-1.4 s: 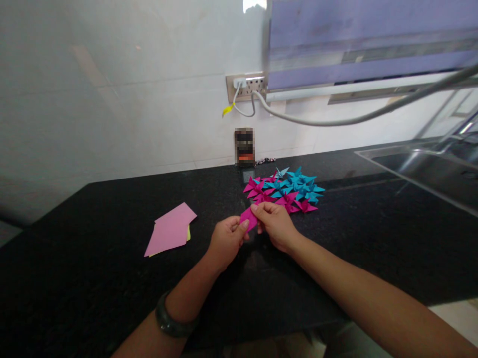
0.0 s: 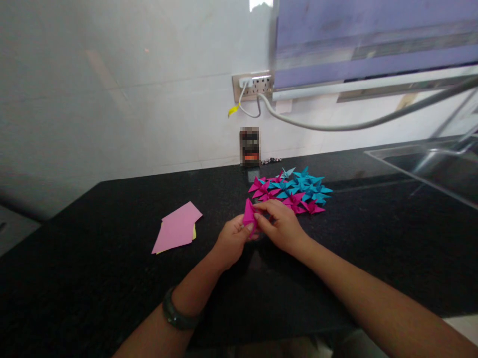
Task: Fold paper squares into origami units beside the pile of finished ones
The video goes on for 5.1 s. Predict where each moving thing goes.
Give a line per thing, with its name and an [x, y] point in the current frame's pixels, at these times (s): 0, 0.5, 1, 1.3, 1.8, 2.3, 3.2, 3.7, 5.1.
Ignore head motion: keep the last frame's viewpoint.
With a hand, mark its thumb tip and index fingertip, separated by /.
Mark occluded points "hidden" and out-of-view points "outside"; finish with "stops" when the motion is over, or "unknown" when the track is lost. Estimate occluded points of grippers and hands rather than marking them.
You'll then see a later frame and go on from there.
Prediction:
left hand: [259, 224]/[261, 218] [256, 221]/[259, 218] [254, 223]/[259, 218] [253, 224]/[258, 220] [250, 222]/[256, 220] [252, 221]/[256, 216] [254, 220]/[258, 219] [255, 222]/[260, 219] [242, 215]/[253, 212]
right hand: [258, 215]/[253, 209] [262, 210]/[256, 206] [260, 211]/[255, 212] [261, 210]/[256, 209] [255, 212]/[249, 204] [255, 214]/[249, 210] [256, 217]/[252, 213] [258, 217]/[252, 216] [252, 225]/[241, 220]

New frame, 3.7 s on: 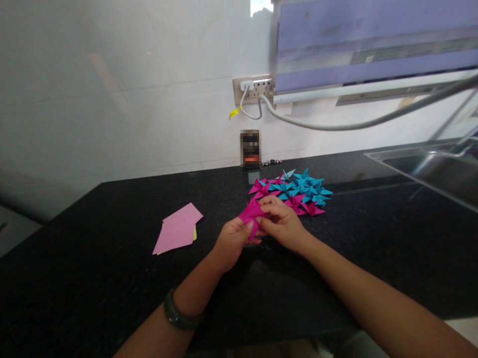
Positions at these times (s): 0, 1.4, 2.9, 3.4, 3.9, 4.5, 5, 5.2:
magenta folded origami paper: [252, 215] [249, 215] [249, 217] [246, 220] [252, 221] [252, 223] [248, 222] [248, 224]
left hand: [256, 223]/[261, 220] [243, 216]/[254, 213] [243, 210]/[253, 213] [244, 213]/[250, 210] [257, 224]/[261, 222] [253, 222]/[256, 224] [252, 221]/[253, 223] [251, 221]/[251, 222]
right hand: [259, 219]/[252, 217] [253, 226]/[242, 222] [253, 229]/[245, 225] [254, 217]/[259, 216] [261, 218]/[259, 212] [258, 219]/[263, 228] [253, 223]/[264, 231] [256, 210]/[259, 224]

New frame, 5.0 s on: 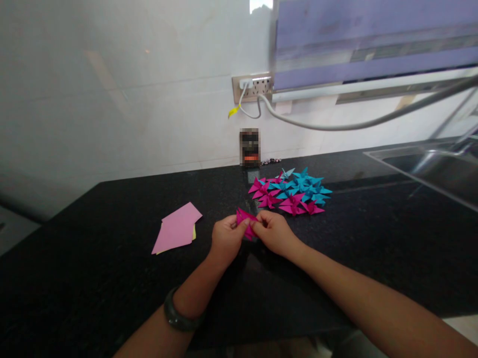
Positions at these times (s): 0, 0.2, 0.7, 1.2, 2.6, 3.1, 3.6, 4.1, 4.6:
right hand: [253, 222]/[263, 231] [255, 210]/[258, 223] [252, 218]/[253, 222] [251, 219]/[255, 222] [259, 218]/[254, 214] [260, 217]/[252, 217] [258, 218]/[250, 219] [258, 216]/[254, 219] [263, 221]/[252, 222]

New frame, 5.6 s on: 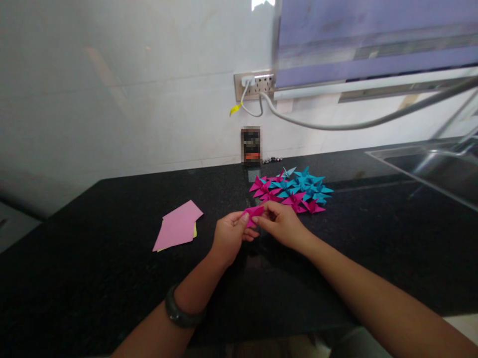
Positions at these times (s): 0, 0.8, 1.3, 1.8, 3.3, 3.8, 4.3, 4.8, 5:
magenta folded origami paper: [252, 215] [253, 216] [255, 219] [255, 218] [256, 215] [251, 212] [250, 215] [256, 227] [249, 219]
left hand: [251, 214]/[252, 216] [251, 216]/[251, 219] [256, 222]/[257, 228] [252, 218]/[257, 226] [254, 217]/[253, 229] [251, 217]/[253, 213] [254, 220]/[254, 217] [254, 221]/[256, 225] [247, 215]/[247, 216]
right hand: [255, 219]/[259, 220] [260, 212]/[259, 220] [254, 215]/[256, 218] [257, 213]/[255, 217] [268, 195]/[264, 219] [256, 216]/[256, 218] [256, 211]/[258, 213] [255, 211]/[256, 218] [251, 219]/[252, 218]

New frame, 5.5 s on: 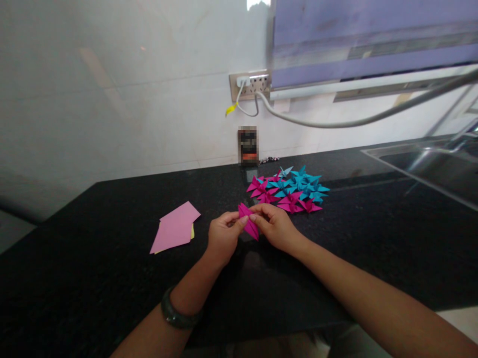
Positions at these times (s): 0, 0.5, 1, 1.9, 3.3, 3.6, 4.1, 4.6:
magenta folded origami paper: [249, 221] [250, 222] [251, 227] [254, 231] [245, 224] [246, 225] [243, 223] [243, 218]
left hand: [248, 218]/[247, 217] [251, 219]/[251, 217] [251, 219]/[252, 227] [254, 224]/[254, 232] [244, 218]/[242, 231] [243, 217]/[242, 227] [240, 215]/[241, 222] [242, 214]/[244, 222]
right hand: [252, 217]/[248, 214] [254, 214]/[255, 219] [252, 217]/[254, 221] [252, 217]/[251, 224] [251, 220]/[249, 227] [250, 216]/[252, 228] [244, 223]/[251, 232] [244, 225]/[250, 233]

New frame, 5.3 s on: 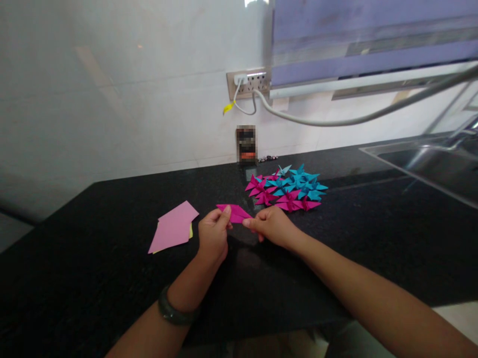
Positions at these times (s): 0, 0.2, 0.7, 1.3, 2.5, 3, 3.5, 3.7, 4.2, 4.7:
magenta folded origami paper: [235, 214] [238, 215] [242, 217] [244, 217] [246, 219] [245, 224] [247, 222] [251, 227] [242, 210] [244, 211]
left hand: [231, 207]/[230, 222] [234, 209]/[233, 220] [250, 219]/[249, 217] [247, 219]/[249, 219] [245, 217]/[250, 222] [244, 216]/[244, 219] [247, 216]/[246, 219] [255, 222]/[254, 225] [242, 211]/[240, 213] [248, 217]/[249, 218]
right hand: [245, 221]/[258, 235] [247, 216]/[250, 211] [252, 213]/[250, 214] [253, 214]/[253, 218] [251, 215]/[251, 219] [250, 219]/[250, 225] [252, 214]/[253, 220] [254, 214]/[251, 218] [251, 214]/[252, 216] [251, 215]/[255, 220]

